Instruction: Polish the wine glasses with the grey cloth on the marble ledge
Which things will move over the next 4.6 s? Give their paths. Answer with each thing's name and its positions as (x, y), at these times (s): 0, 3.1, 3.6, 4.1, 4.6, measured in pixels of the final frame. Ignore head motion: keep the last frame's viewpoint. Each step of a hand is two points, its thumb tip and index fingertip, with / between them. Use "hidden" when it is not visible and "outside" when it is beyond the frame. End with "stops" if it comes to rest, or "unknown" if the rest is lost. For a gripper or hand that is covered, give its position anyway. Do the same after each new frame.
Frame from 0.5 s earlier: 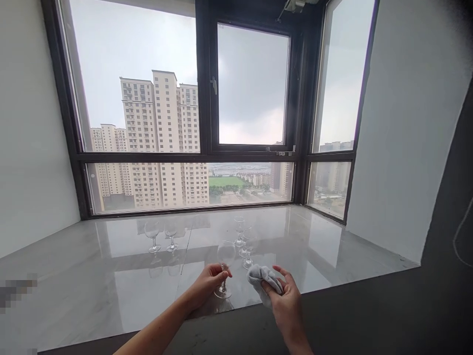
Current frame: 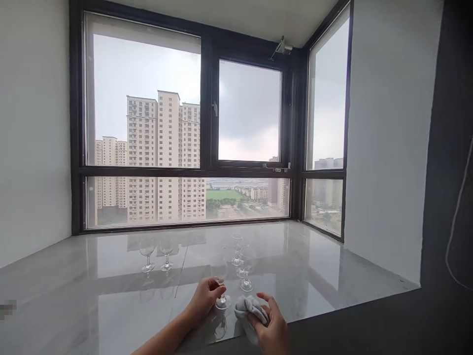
grey cloth: (251, 313) (261, 304) (260, 312) (264, 309) (264, 319)
clear wine glass: (220, 283) (225, 252) stops
clear wine glass: (167, 253) (242, 307) (247, 306) (241, 317) (249, 335)
left hand: (227, 285)/(223, 292) (232, 319)/(238, 302) (242, 305)/(241, 304) (224, 327)/(236, 315) (243, 352)/(243, 353)
right hand: (248, 309)/(254, 296) (265, 302)/(265, 290) (262, 302)/(268, 290) (261, 307)/(265, 291) (268, 329)/(263, 299)

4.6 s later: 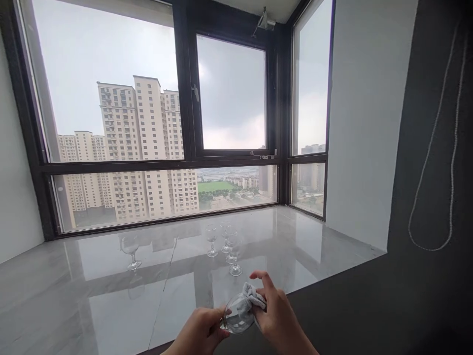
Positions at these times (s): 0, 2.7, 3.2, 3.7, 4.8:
clear wine glass: (235, 317) (214, 252) stops
clear wine glass: (132, 250) (130, 254) (217, 312) (228, 324) (212, 286)
left hand: (231, 332)/(232, 333) (141, 249)/(136, 249) (224, 333)/(216, 331) (228, 343)/(209, 350) (220, 291)/(230, 292)

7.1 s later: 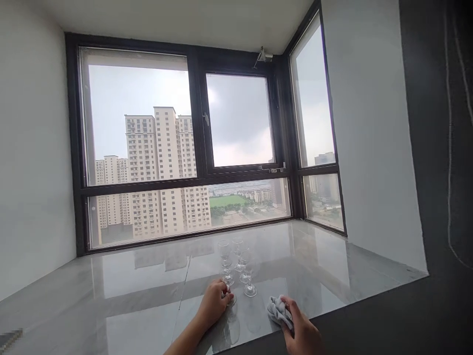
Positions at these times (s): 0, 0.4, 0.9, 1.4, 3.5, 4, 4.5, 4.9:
clear wine glass: (227, 268) (227, 268) (227, 268) (227, 268) (145, 282) (144, 279) stops
clear wine glass: (228, 283) (160, 273) (151, 268) stops
left hand: (230, 296)/(228, 298) (165, 285)/(164, 291) (152, 280)/(152, 282) (170, 285)/(173, 288) (148, 310)/(153, 298) (148, 301)/(153, 293) (148, 300)/(150, 289) (179, 311)/(177, 292)

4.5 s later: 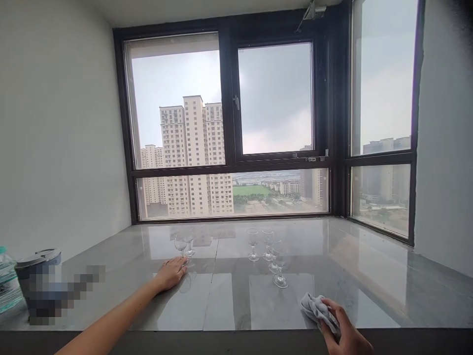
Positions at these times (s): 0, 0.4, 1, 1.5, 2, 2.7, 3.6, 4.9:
clear wine glass: (253, 246) (253, 246) (251, 247) (173, 267) (173, 262) stops
clear wine glass: (280, 269) (280, 269) (280, 269) (280, 269) (280, 269) (263, 270) (205, 242) (205, 242)
clear wine glass: (274, 256) (274, 256) (274, 256) (274, 256) (274, 256) (274, 256) (274, 256) (203, 251)
left hand: (186, 267)/(187, 259) (212, 283)/(210, 267) (257, 269)/(261, 265) (174, 294)/(180, 281) (215, 312)/(218, 292) (272, 306)/(272, 286) (239, 279)/(239, 265) (211, 275)/(208, 263)

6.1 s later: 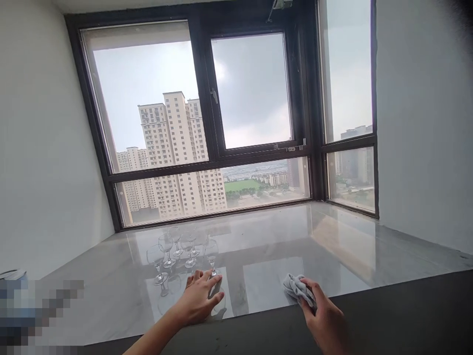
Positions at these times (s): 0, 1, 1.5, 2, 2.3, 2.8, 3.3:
grey cloth: (298, 290) (296, 288) (297, 286) (288, 277) (289, 277) (263, 268) (256, 248)
clear wine glass: (211, 257) (187, 265) (254, 243) (252, 246) (254, 251) (246, 247) (248, 257)
left hand: (222, 293)/(222, 277) (195, 281)/(194, 273) (244, 252)/(248, 256) (244, 256)/(245, 262) (246, 261)/(247, 267) (242, 257)/(244, 259) (240, 263)/(241, 269)
right hand: (302, 294)/(299, 283) (301, 291)/(298, 280) (300, 286)/(299, 278) (291, 280)/(290, 272) (293, 281)/(291, 273) (263, 271)/(265, 264) (258, 248)/(259, 245)

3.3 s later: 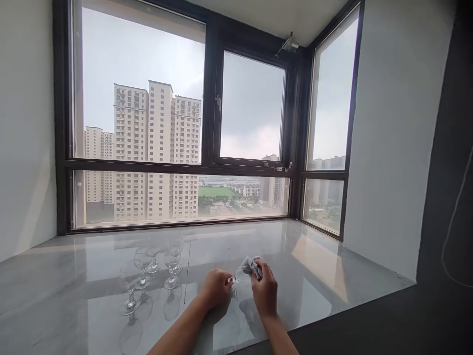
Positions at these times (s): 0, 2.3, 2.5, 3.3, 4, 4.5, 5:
grey cloth: (251, 267) (255, 277) (255, 274) (255, 267) (250, 253) (238, 271) (239, 244)
clear wine glass: (240, 276) (218, 273) (218, 273) (227, 260) (234, 261) (229, 257) (234, 268)
right hand: (254, 268)/(254, 264) (258, 276)/(258, 273) (258, 275)/(259, 272) (255, 272)/(254, 265) (250, 254)/(251, 251) (237, 263)/(241, 261) (241, 248)/(240, 241)

